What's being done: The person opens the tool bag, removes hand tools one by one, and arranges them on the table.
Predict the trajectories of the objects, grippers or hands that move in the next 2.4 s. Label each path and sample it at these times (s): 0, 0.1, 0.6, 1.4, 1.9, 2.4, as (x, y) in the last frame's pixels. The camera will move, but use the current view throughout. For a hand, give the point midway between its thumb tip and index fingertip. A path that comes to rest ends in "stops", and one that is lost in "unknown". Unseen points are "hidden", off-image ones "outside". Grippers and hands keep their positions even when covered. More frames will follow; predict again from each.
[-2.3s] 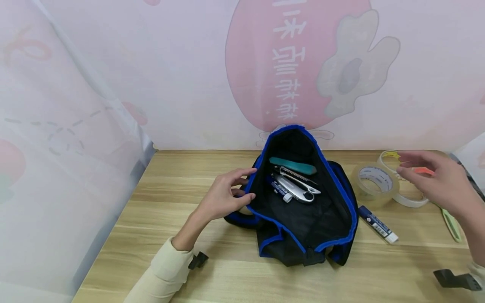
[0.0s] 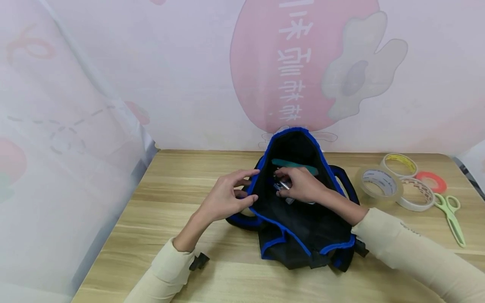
blue and white glue stick: (282, 193) (282, 193) (280, 192) (282, 198) (292, 187) (324, 180)
right hand: (266, 182) (266, 183) (264, 190) (268, 195) (281, 184) (311, 177)

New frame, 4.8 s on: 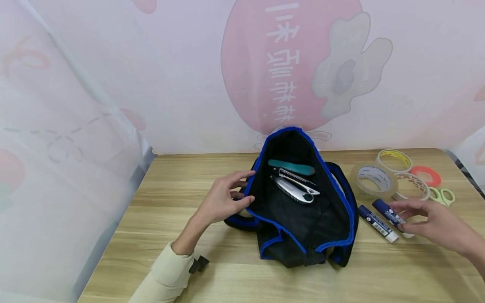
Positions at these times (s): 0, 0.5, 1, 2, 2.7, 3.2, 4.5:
blue and white glue stick: (393, 218) (385, 223) (383, 225) (379, 224) stops
right hand: (380, 215) (374, 220) (374, 218) (349, 188) (315, 173) (296, 172) (275, 190)

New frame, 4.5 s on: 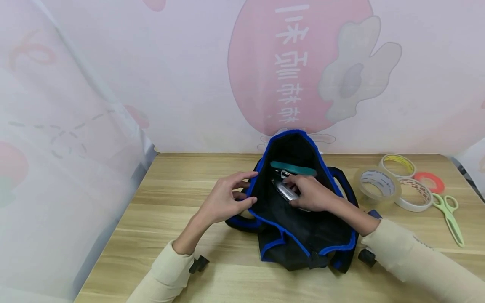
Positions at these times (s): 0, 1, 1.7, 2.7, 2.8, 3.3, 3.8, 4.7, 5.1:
large silver utility knife: (291, 195) (289, 200) (315, 178) (392, 201) (398, 204) (412, 223) (420, 232) (412, 247) (408, 247)
right hand: (277, 191) (278, 197) (304, 178) (377, 199) (382, 203) (397, 218) (403, 226) (394, 240) (392, 232)

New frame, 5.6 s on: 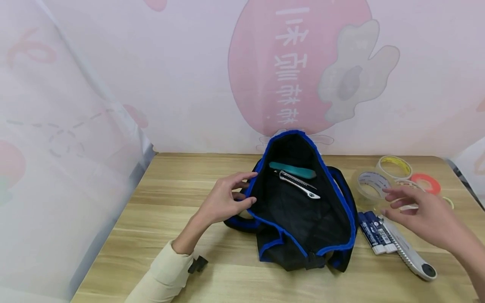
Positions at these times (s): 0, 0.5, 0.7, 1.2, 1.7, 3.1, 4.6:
black and white utility knife: (299, 184) (299, 184) (299, 184) (299, 184) (299, 184) (292, 182) (320, 184)
right hand: (370, 201) (335, 182) (324, 176) (299, 171) (283, 173) (278, 181) (300, 181)

